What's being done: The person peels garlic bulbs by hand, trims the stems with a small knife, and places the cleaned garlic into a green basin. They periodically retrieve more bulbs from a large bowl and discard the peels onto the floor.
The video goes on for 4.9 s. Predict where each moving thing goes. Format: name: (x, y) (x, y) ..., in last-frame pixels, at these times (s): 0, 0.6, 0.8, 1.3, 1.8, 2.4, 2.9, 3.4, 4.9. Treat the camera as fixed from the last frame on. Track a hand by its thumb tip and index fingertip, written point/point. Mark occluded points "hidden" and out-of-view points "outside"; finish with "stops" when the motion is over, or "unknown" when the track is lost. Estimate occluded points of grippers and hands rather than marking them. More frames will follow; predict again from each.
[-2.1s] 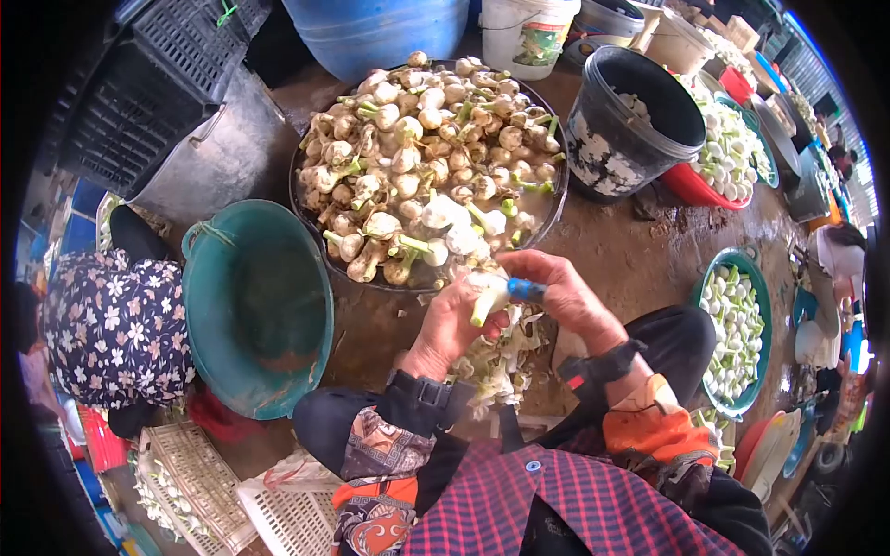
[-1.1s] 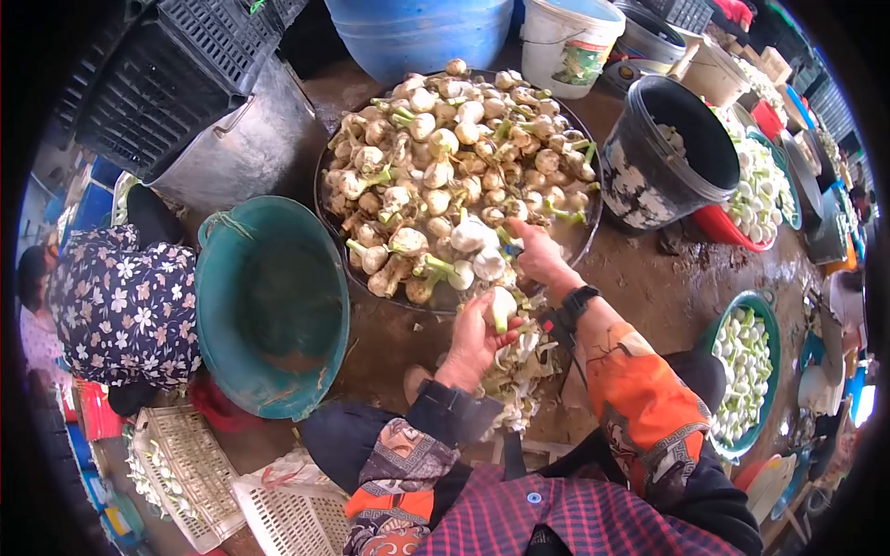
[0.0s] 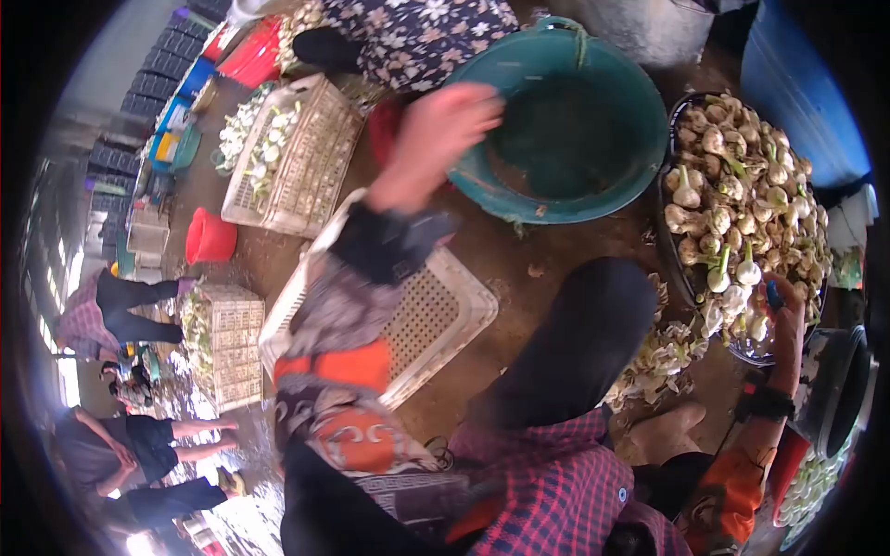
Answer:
small blue-handled knife: (773, 295) (744, 271) (771, 306) (736, 301) (758, 316) (778, 333) (794, 317) (527, 262) (731, 232)
white perforated plastic crate: (396, 317) (395, 317) (416, 318) (401, 267) stops
handful of peeled garlic bulbs: (734, 281) (734, 281) (734, 281) (734, 281) (737, 281) (751, 319) (755, 308) (401, 206) (415, 287)
left hand: (497, 124)/(496, 113) (448, 370)/(438, 361) (483, 351)/(465, 352) (715, 226)/(719, 214) (727, 293)/(733, 275) (764, 299)/(768, 281) (788, 282)/(779, 277) (431, 214)/(441, 214) (749, 256)/(751, 273)
right hand: (777, 296)/(768, 274) (746, 268)/(738, 255) (769, 308)/(765, 290) (741, 306)/(745, 297) (763, 323)/(765, 322) (781, 329)/(774, 317) (796, 312)/(789, 293) (558, 248)/(530, 212) (737, 255)/(750, 184)

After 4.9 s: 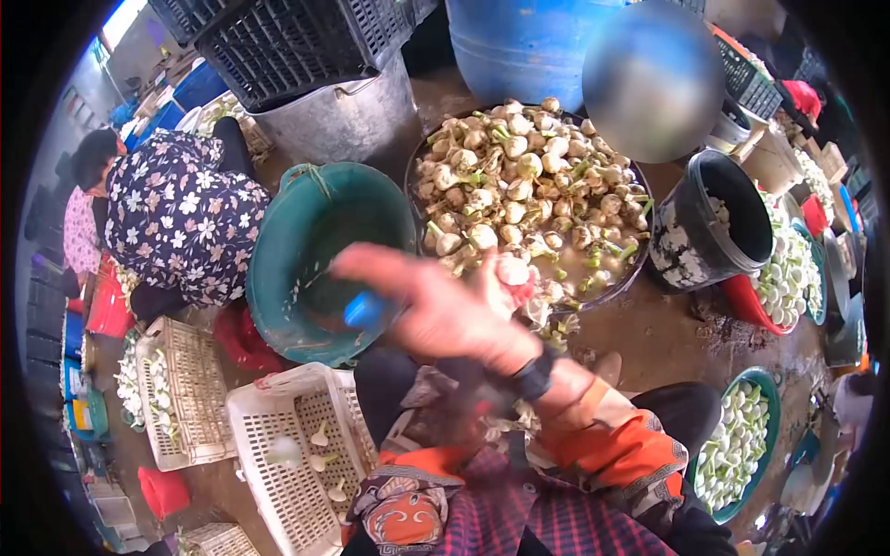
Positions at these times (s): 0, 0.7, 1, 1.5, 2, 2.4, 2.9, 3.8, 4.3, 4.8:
small blue-handled knife: (366, 310) (692, 196) (568, 246) (595, 277) (579, 304) (584, 293) (570, 324) (582, 287) (605, 283) (569, 297)
small peeled garlic bulb: (512, 270) (725, 179) hidden hidden hidden hidden hidden hidden hidden hidden
garlic bulb with green stem: hidden hidden hidden (546, 280) (551, 297) (559, 281) (527, 271) (544, 287) (557, 295) (551, 279)
left hand: (501, 250)/(519, 256) (555, 291)/(559, 297) (546, 287)/(552, 292) (559, 289)/(546, 263) (564, 317)/(563, 281) (566, 301)/(556, 277) (506, 267)/(532, 253) (548, 301)/(541, 254) (549, 306)/(559, 267) (557, 296)/(547, 257)
right hand: (389, 315)/(358, 265) (688, 202)/(689, 192) (576, 243)/(574, 231) (581, 271)/(580, 252) (576, 301)/(569, 293) (586, 290)/(578, 265) (592, 322)/(584, 311) (578, 288)/(579, 271) (589, 294)/(580, 286) (570, 295)/(569, 283)

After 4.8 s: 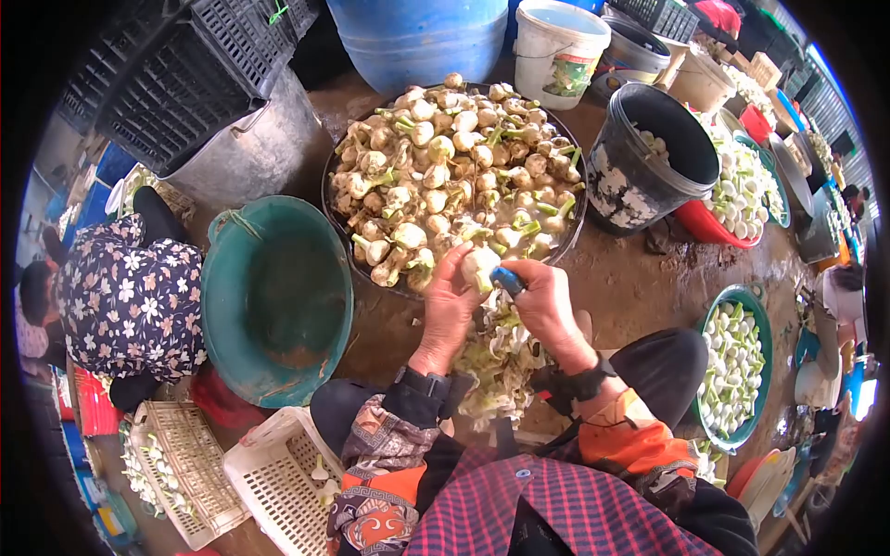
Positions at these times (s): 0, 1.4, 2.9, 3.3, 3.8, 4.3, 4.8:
small blue-handled knife: (505, 279) (507, 317) (529, 231) (505, 281) (514, 315) (519, 318) (516, 342)
garlic bulb with green stem: (480, 267) (486, 272) (244, 424) hidden hidden hidden hidden
garlic bulb with green stem: hidden hidden hidden (463, 305) (482, 314) (489, 321) (487, 312)
left hand: (491, 283)/(471, 245) (485, 288)/(479, 245) (245, 413)/(238, 405) (474, 331)/(436, 281) (504, 338)/(482, 294) (506, 337)/(484, 292) (492, 311)/(488, 297)
right hand: (506, 277)/(502, 265) (517, 314)/(501, 295) (523, 233)/(521, 225) (503, 270)/(494, 250) (511, 311)/(502, 295) (512, 312)/(507, 302) (499, 333)/(490, 325)

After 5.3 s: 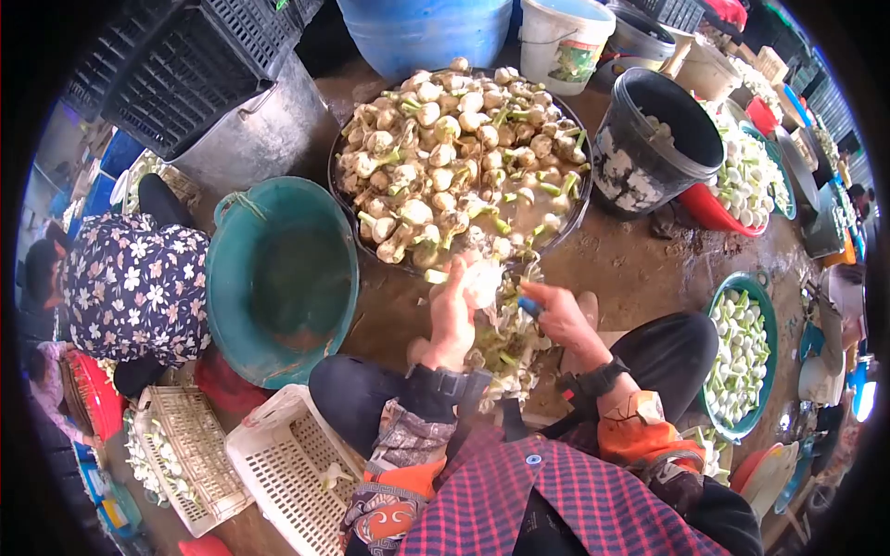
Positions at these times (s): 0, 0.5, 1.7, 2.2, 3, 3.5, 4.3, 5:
small blue-handled knife: (527, 304) (494, 292) (526, 339) (528, 273) (747, 276) (493, 252) (521, 300) (544, 295)
garlic bulb with green stem: (478, 279) (479, 287) (457, 278) (474, 292) hidden hidden hidden hidden
left hand: (456, 261)/(473, 257) (458, 265)/(474, 262) (417, 264)/(451, 254) (445, 273)/(477, 271) (501, 271)/(477, 250) (497, 306)/(497, 295) (506, 293)/(494, 276) (470, 287)/(483, 269)
right hand: (531, 307)/(524, 293) (500, 300)/(502, 281) (523, 321)/(517, 298) (535, 275)/(532, 263) (745, 276)/(751, 246) (502, 248)/(496, 241) (529, 306)/(516, 285) (551, 301)/(545, 291)

